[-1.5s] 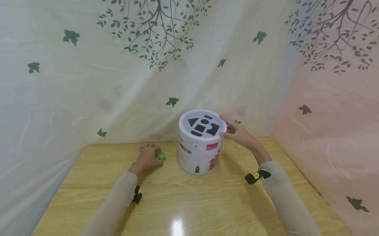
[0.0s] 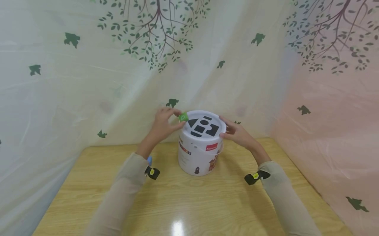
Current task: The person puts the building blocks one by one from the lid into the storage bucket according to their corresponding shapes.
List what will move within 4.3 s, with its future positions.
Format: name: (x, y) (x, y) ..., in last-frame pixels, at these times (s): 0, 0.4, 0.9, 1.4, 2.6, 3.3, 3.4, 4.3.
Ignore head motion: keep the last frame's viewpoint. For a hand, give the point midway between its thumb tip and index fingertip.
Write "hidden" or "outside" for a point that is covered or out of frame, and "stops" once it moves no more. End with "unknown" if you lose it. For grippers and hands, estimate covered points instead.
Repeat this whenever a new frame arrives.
green cube block: (184, 117) (196, 122) (199, 125) (200, 126) (200, 127) hidden hidden hidden
left hand: (184, 119) (196, 122) (200, 125) (200, 125) (200, 125) (200, 125) (200, 125) (183, 120)

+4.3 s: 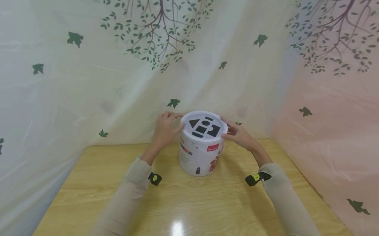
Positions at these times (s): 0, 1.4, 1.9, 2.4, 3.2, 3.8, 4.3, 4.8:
light blue long block: (143, 159) (143, 159) (143, 159) (148, 157) (152, 146) (172, 124) (203, 122) (215, 126)
left hand: (184, 120) (143, 156) (142, 159) (143, 158) (146, 148) (165, 129) (197, 124) (211, 127)

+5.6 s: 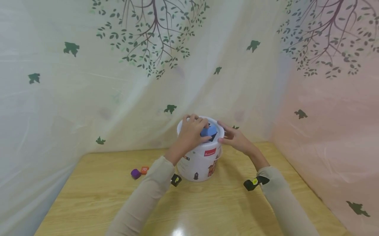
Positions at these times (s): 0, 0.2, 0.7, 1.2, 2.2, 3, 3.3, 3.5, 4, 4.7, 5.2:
orange cube block: (144, 170) (144, 170) (144, 170) (144, 170) (144, 170) (144, 170) (144, 170) (143, 169) (146, 168) (160, 138) (187, 126)
left hand: (210, 132) (212, 132) (212, 133) (212, 136) (159, 143) (146, 168) (145, 170) (144, 171) (147, 169) (161, 141) (187, 127)

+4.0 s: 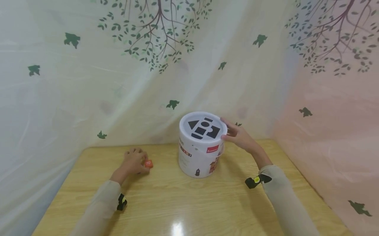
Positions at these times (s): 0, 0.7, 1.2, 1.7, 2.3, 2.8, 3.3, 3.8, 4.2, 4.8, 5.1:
orange cube block: (148, 164) (163, 135) (191, 123) (198, 127) (201, 128) (201, 129) hidden hidden hidden hidden hidden
left hand: (148, 165) (163, 137) (190, 124) (198, 126) (200, 127) (199, 128) (199, 129) (198, 127) (182, 127) (148, 149) (143, 161)

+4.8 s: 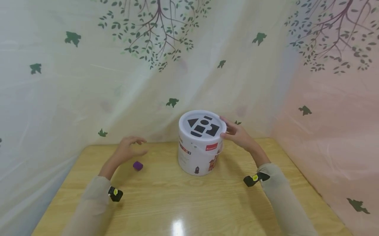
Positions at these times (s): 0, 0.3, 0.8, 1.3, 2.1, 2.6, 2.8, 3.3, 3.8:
purple cube block: (137, 166) (137, 166) (137, 166) (139, 165) (143, 161) (149, 151) (151, 143) (167, 120) (191, 113)
left hand: (148, 147) (143, 158) (140, 166) (142, 167) (146, 161) (151, 151) (154, 144) (168, 121) (192, 113)

